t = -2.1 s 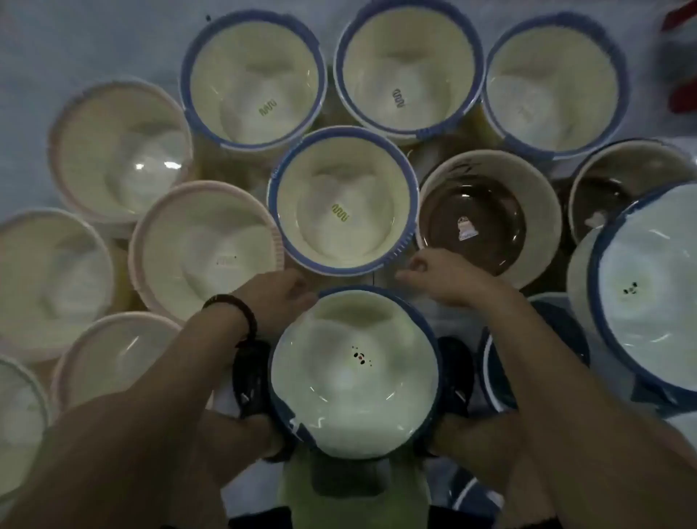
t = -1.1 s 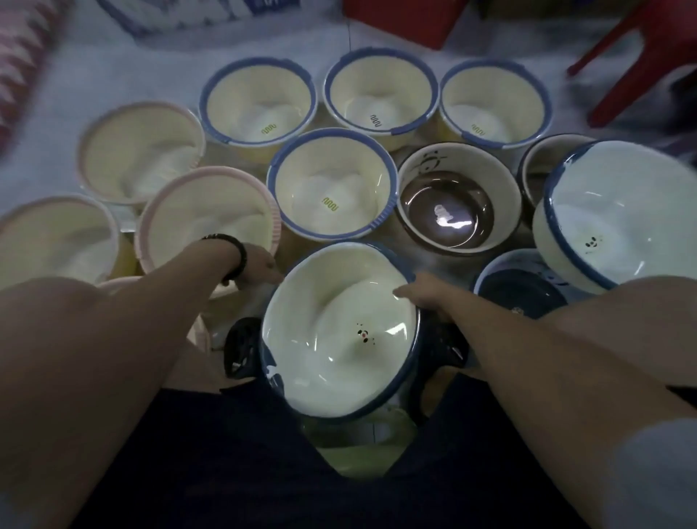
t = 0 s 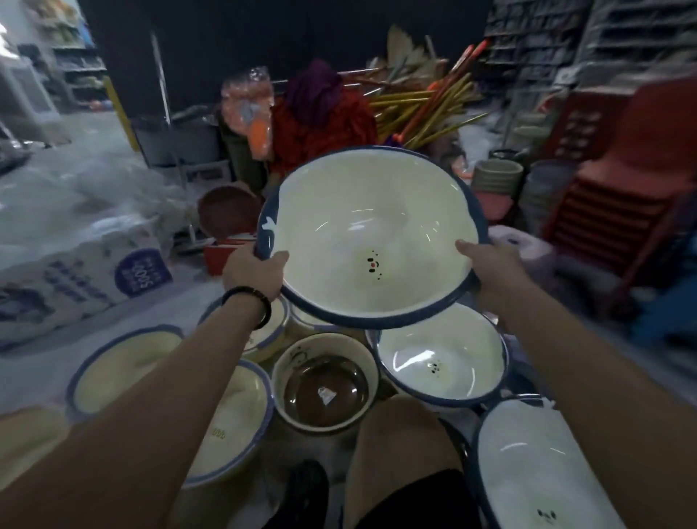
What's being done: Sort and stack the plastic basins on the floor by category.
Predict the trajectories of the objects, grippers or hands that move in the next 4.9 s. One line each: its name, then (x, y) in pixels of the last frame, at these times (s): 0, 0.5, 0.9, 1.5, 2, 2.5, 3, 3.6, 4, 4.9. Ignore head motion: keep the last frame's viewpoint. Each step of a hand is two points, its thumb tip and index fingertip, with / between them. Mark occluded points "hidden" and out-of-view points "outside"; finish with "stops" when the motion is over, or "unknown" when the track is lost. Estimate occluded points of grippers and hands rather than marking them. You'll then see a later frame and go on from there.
navy-rimmed basin with cartoon face: (372, 237) (439, 280) (433, 324) (437, 335) (445, 340) (445, 340) (445, 340) (445, 340) hidden hidden
navy-rimmed basin with cartoon face: (544, 469) (544, 469) (544, 469) (544, 469) (575, 504) (589, 508) (566, 410) (449, 330) (440, 342) (495, 356)
left hand: (286, 254)/(278, 261) (383, 286)/(369, 279) (382, 329)/(371, 321) (388, 343)/(368, 332) (562, 415)/(529, 421) (532, 435)/(506, 439) (480, 352)/(462, 345) (391, 322)/(386, 311) (385, 343)/(375, 326) (441, 363)/(427, 358)
right hand: (454, 246)/(456, 242) (514, 309)/(513, 306) (500, 354)/(500, 358) (500, 373)/(509, 379) outside outside (687, 464)/(691, 465) (520, 335)/(519, 337) (508, 344)/(504, 347) (519, 410)/(517, 417)

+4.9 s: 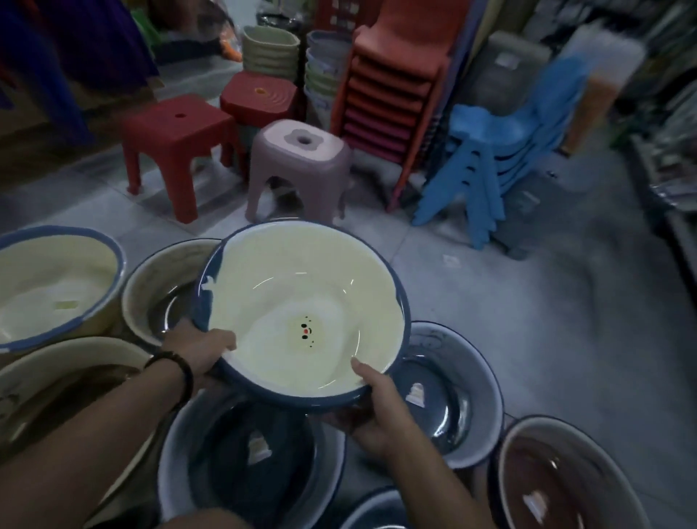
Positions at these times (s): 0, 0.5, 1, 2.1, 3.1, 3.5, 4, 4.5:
navy-rimmed basin with cartoon face: (302, 313) (545, 329) (571, 342) (568, 358) hidden hidden hidden hidden
left hand: (234, 348)/(217, 341) (499, 399)/(484, 378) (460, 411)/(453, 400) (432, 398)/(422, 392) unknown
right hand: (341, 369)/(341, 371) (556, 394)/(564, 395) (557, 372)/(556, 384) (447, 375)/(452, 388) outside outside outside outside

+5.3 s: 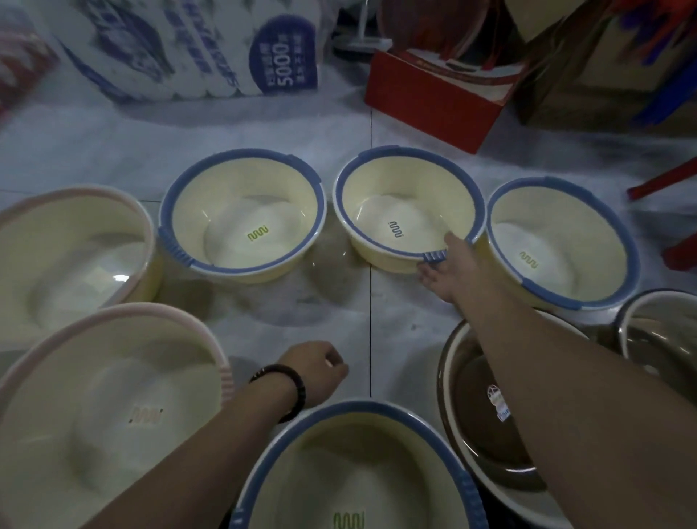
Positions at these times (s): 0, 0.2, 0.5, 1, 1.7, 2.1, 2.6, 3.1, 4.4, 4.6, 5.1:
blue-rimmed cream basin with dark squiggle: (409, 206) (417, 220) (410, 243) (353, 521) (358, 519) (347, 484) (330, 478) (330, 478) (330, 478) (330, 478) hidden
blue-rimmed cream basin with green squiggle: (562, 243) (562, 243) (562, 243) (562, 243) (562, 243) (562, 243) (562, 243) (554, 237) (389, 268) (339, 386) (340, 458)
left hand: (345, 362)/(338, 364) (323, 361)/(318, 365) (255, 347)/(254, 361) outside outside outside (471, 375)/(450, 370) (436, 359)/(434, 371) (201, 293)/(248, 323) (174, 489)/(173, 470) outside
right hand: (439, 232)/(430, 245) (447, 233)/(447, 235) (493, 280)/(493, 267) outside outside outside (604, 328)/(591, 320) (597, 279)/(586, 292) (560, 333)/(564, 332) (500, 439)/(488, 426) outside

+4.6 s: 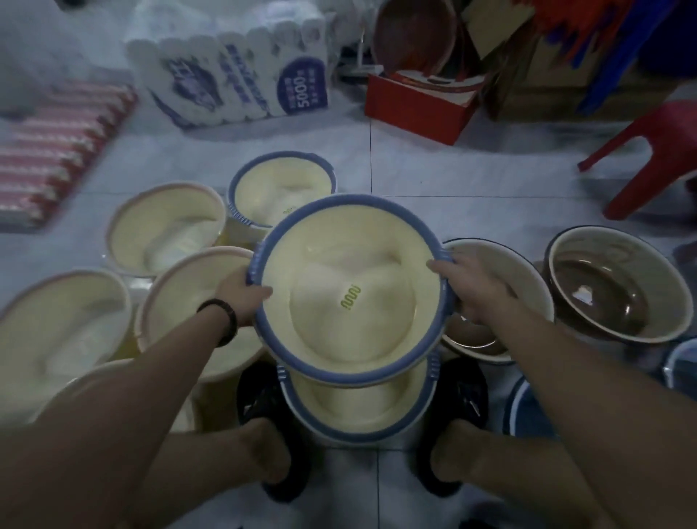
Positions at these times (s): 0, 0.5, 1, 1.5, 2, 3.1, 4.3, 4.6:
blue-rimmed cream basin with green squiggle: (351, 289) (354, 347) (364, 366) (371, 367) (371, 367) (371, 367) hidden hidden
blue-rimmed cream basin with green squiggle: (281, 188) (281, 188) (281, 188) (281, 188) (281, 188) (327, 199) (360, 362) (356, 362)
left hand: (271, 287)/(268, 284) (277, 361)/(271, 342) (292, 369)/(287, 355) (261, 231)/(261, 238) (238, 204)/(242, 207) (243, 239)/(241, 236) (298, 383)/(280, 363) (273, 341)/(269, 341)
right hand: (428, 267)/(425, 267) (430, 352)/(424, 337) (423, 364)/(430, 359) (317, 250)/(321, 245) (307, 213)/(319, 219) (388, 232)/(398, 238) (417, 379)/(431, 365) (351, 339)/(355, 331)

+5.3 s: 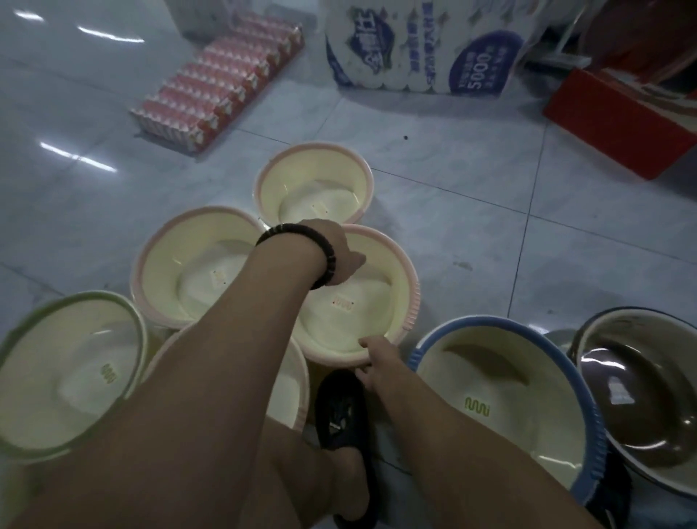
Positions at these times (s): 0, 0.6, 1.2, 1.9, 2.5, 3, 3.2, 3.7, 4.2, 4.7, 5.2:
pink-rimmed cream basin: (351, 297) (438, 235) (518, 404) (487, 407) (441, 335) (454, 322) (454, 322) (454, 322) (454, 322) (454, 322) hidden
pink-rimmed cream basin: (261, 387) (261, 387) (261, 387) (261, 387) (261, 387) (242, 390) (240, 393) (218, 366) (360, 324) (440, 301) (436, 322)
left hand: (363, 252)/(336, 245) (350, 258)/(299, 235) (450, 379)/(435, 367) (422, 412)/(420, 394) (394, 357)/(385, 344) (289, 329)/(280, 323) (272, 331)/(271, 331) (179, 299)/(162, 286) (228, 277)/(224, 266) (363, 277)/(362, 274) (364, 313)/(370, 292)
right hand: (353, 342)/(365, 345) (497, 325)/(496, 325) (664, 488)/(659, 478) (595, 480)/(606, 469) (541, 372)/(528, 376) (281, 395)/(297, 380) (280, 397)/(299, 392) (288, 325)/(285, 321) (466, 213)/(469, 217) (542, 298)/(541, 283) (532, 331)/(526, 329)

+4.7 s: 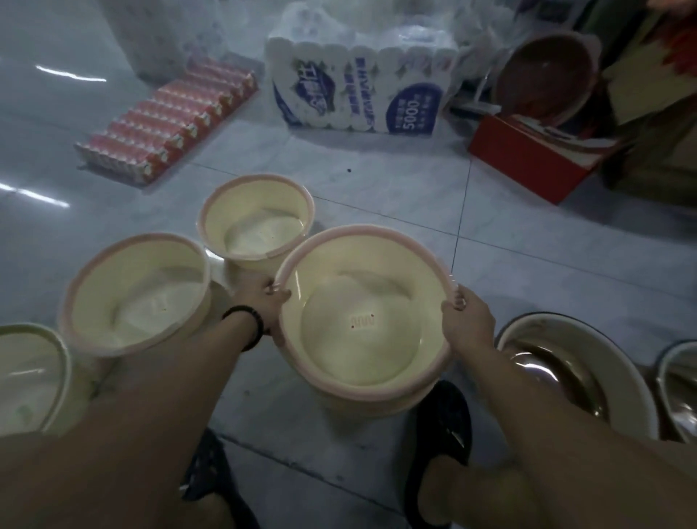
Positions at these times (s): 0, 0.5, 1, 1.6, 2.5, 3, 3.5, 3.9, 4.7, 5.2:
pink-rimmed cream basin: (365, 313) (370, 337) (375, 336) (375, 336) (375, 336) (375, 336) hidden hidden hidden hidden
pink-rimmed cream basin: (256, 219) (256, 219) (256, 219) (249, 215) (307, 235) (375, 319) (367, 336) (371, 330) stops
pink-rimmed cream basin: (136, 293) (136, 293) (136, 293) (136, 293) (136, 293) (136, 293) (136, 293) (136, 293) (136, 293) (161, 263)
left hand: (286, 292)/(286, 290) (296, 329)/(302, 309) (266, 287)/(258, 291) (225, 255)/(227, 258) (192, 224)/(207, 248) (297, 318)/(290, 307) (299, 348)/(289, 340) (271, 326)/(278, 320) (46, 287)/(65, 285) (34, 282)/(1, 279)
right hand: (447, 304)/(449, 292) (449, 337)/(446, 336) (372, 278)/(372, 268) (261, 247)/(273, 244) (386, 204)/(382, 210) (459, 323)/(455, 312) (437, 331)/(449, 316) (340, 284)/(339, 289) (162, 315)/(169, 329) (201, 237)/(206, 242)

